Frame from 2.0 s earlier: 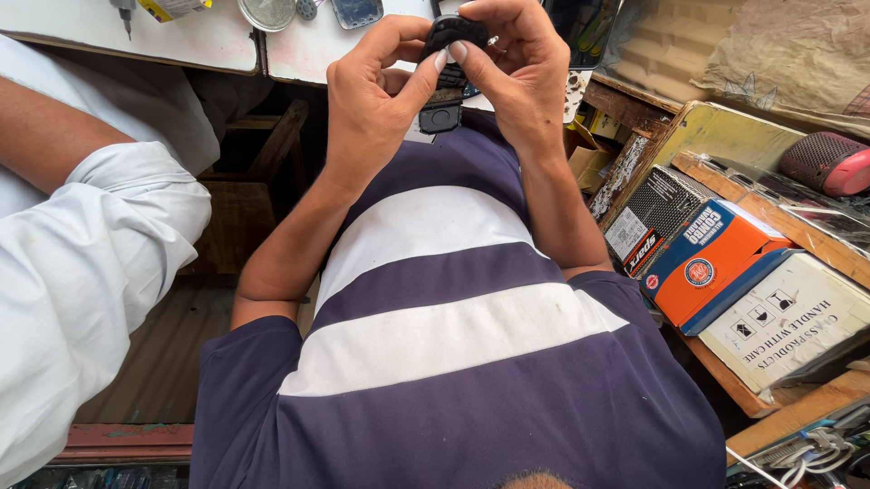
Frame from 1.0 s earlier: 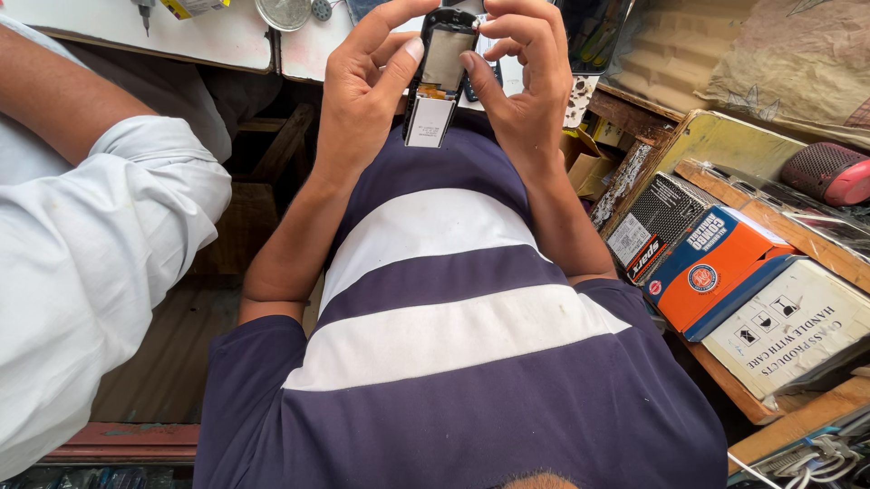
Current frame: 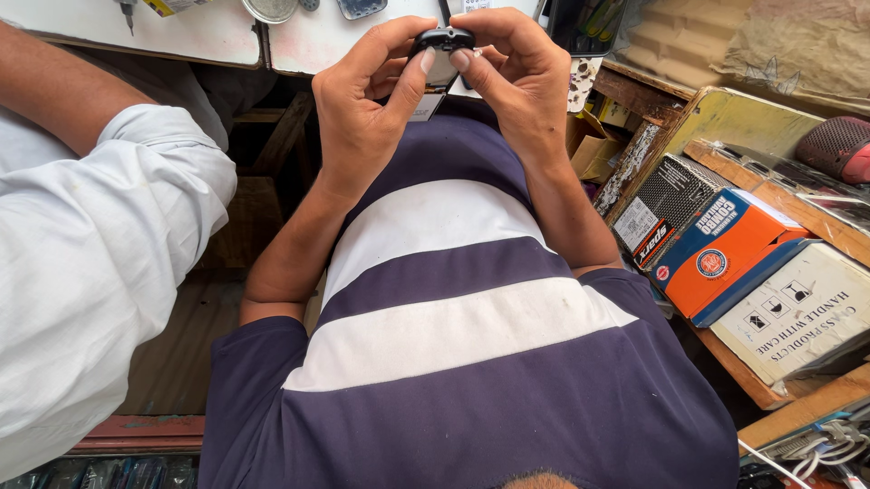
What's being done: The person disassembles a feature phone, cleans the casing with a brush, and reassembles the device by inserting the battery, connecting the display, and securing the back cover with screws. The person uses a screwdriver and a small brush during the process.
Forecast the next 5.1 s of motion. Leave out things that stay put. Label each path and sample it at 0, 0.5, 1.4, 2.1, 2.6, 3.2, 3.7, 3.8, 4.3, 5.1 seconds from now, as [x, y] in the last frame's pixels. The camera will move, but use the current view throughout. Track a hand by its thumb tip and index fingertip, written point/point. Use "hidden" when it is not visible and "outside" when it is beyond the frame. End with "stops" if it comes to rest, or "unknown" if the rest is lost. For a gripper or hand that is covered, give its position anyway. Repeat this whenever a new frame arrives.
black feature phone body with attached display: [436, 73] [436, 74] [431, 74] [430, 76] [421, 84] [427, 85] [427, 91] [428, 91] [432, 97] [430, 101]
left hand: [428, 55]/[429, 22] [439, 55]/[434, 30] [424, 41]/[426, 5] [424, 70]/outside [417, 68]/[411, 8] [428, 78]/[425, 14] [428, 82]/[419, 15] [429, 82]/[421, 13] [432, 86]/[428, 18] [433, 90]/[430, 23]
right hand: [457, 62]/[461, 23] [456, 58]/[459, 32] [452, 56]/[454, 9] [445, 65]/[450, 23] [462, 49]/[459, 19] [454, 46]/[464, 34] [448, 44]/[457, 32] [446, 43]/[456, 31] [447, 42]/[458, 34] [455, 52]/[464, 38]

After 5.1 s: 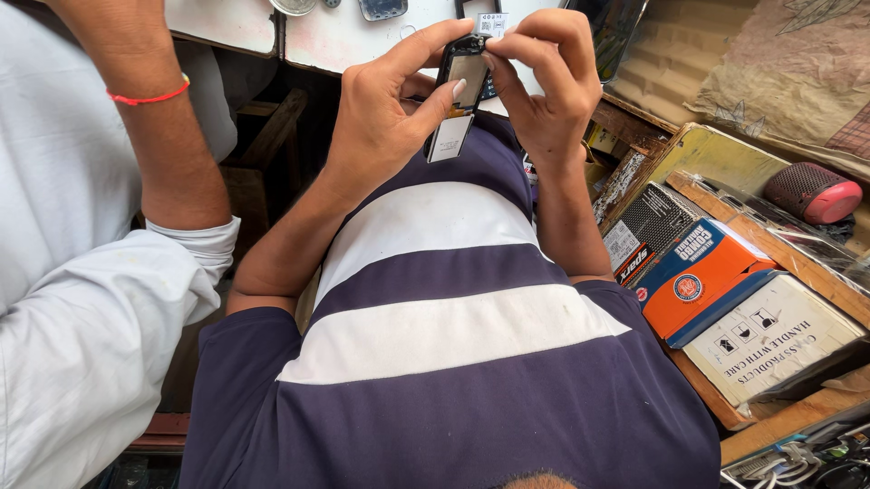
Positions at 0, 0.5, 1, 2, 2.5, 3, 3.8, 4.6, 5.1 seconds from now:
black feature phone body with attached display: [455, 98] [460, 98] [466, 107] [461, 108] [473, 106] [463, 111] [469, 105] [472, 108] [472, 113]
left hand: [459, 87]/[467, 20] [459, 86]/[463, 21] [464, 91]/[473, 26] [450, 77]/[456, 31] [479, 74]/[482, 38] [497, 96]/[486, 80] [471, 124]/[464, 117] [493, 110]/[492, 94] [493, 100]/[489, 84]
right hand: [483, 52]/[496, 39] [510, 47]/[521, 40] [502, 47]/[513, 42] [516, 96]/[517, 60] [497, 113]/[515, 63] [487, 112]/[506, 47] [488, 116]/[503, 60] stops

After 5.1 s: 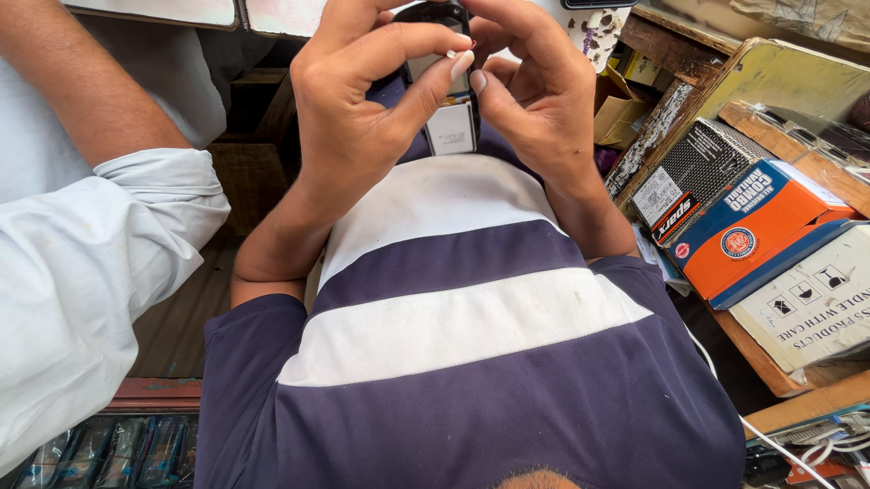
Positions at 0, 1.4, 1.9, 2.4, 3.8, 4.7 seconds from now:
black feature phone body with attached display: [444, 79] [434, 101] [437, 104] [431, 109] [429, 111] [424, 111]
left hand: [462, 62]/[454, 43] [441, 43]/[436, 29] [434, 59]/[443, 25] [428, 66]/[431, 29] [429, 61]/[438, 34] [423, 57]/[423, 30]
right hand: [474, 75]/[476, 3] [457, 75]/[468, 24] [457, 57]/[472, 38] [474, 53]/[492, 42] [464, 49]/[471, 36] [453, 46]/[453, 37]

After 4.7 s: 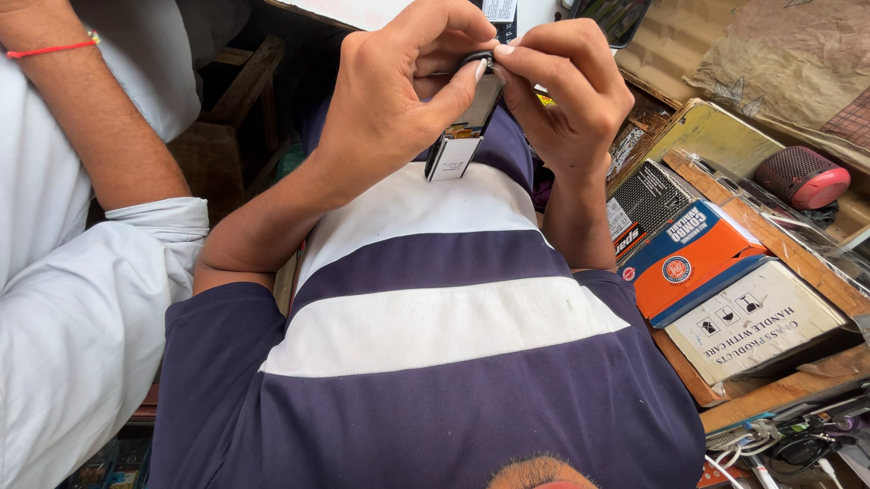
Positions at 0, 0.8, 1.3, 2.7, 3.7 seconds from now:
black feature phone body with attached display: [462, 115] [466, 116] [464, 118] [468, 127] [478, 134]
left hand: [475, 63]/[484, 38] [480, 62]/[489, 48] [480, 71]/[491, 53] [486, 89]/[489, 68] [494, 94]/[494, 78]
right hand: [495, 58]/[505, 50] [494, 74]/[509, 65] [490, 80]/[508, 73] [503, 88]/[517, 68] [506, 106]/[519, 85]

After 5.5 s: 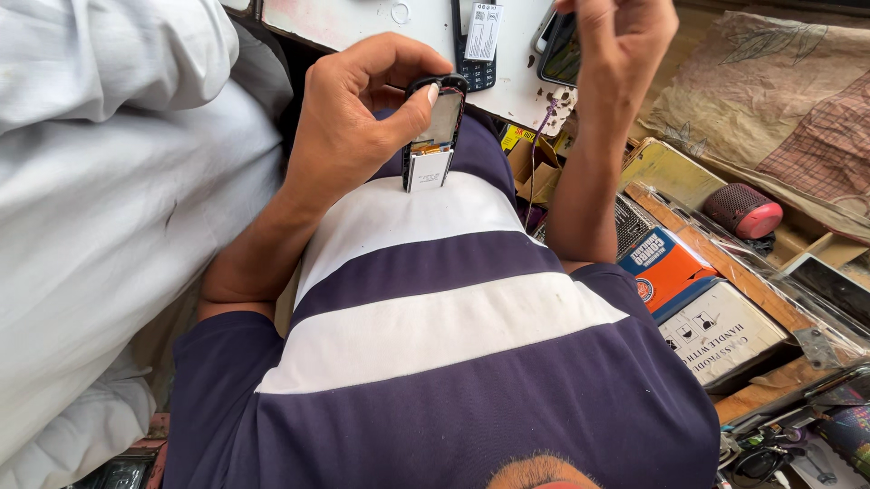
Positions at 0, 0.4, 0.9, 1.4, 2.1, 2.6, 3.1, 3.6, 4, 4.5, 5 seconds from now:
left hand: [430, 91]/[442, 71] [433, 90]/[445, 71] [443, 91]/[429, 82] [439, 90]/[436, 82] [431, 79]/[431, 72] [428, 77]/[426, 70] [423, 78]/[421, 69] [422, 79]/[420, 71] [421, 78]/[419, 70] [429, 85]/[432, 75] [421, 96]/[434, 77]

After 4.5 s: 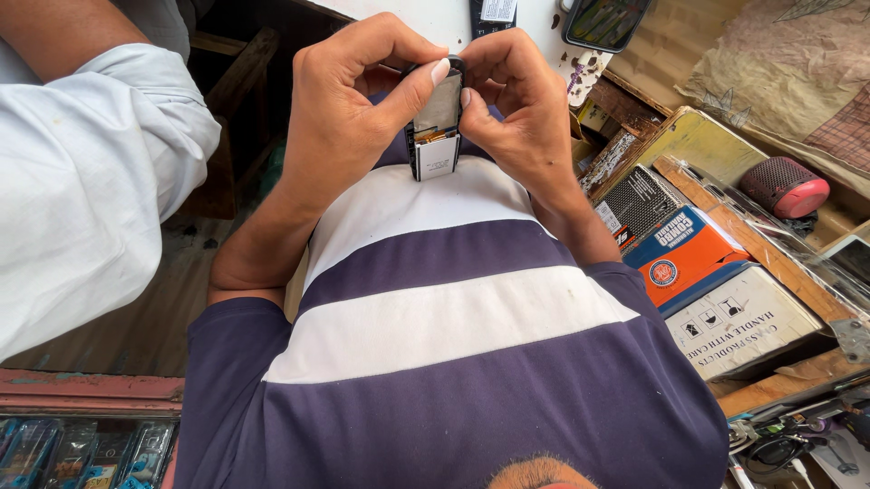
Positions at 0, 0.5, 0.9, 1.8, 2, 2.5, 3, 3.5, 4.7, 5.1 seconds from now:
black feature phone body with attached display: [435, 118] [439, 122] [433, 116] [400, 61] [409, 72] [404, 75] [364, 48] outside outside outside
white-labelled phone battery: [498, 8] [498, 8] [498, 8] [498, 8] [498, 8] [498, 8] [498, 8] [499, 15] [261, 19] [237, 26]
left hand: [438, 66]/[442, 55] [429, 79]/[444, 57] [424, 81]/[434, 35] [365, 23]/outside [374, 29]/outside [378, 28]/outside [397, 69]/outside outside outside outside
right hand: [461, 94]/[461, 60] [466, 82]/[467, 62] [461, 89]/[464, 55] [431, 108]/[435, 74] [460, 14]/outside [440, 46]/outside [456, 24]/outside [503, 34]/outside outside outside

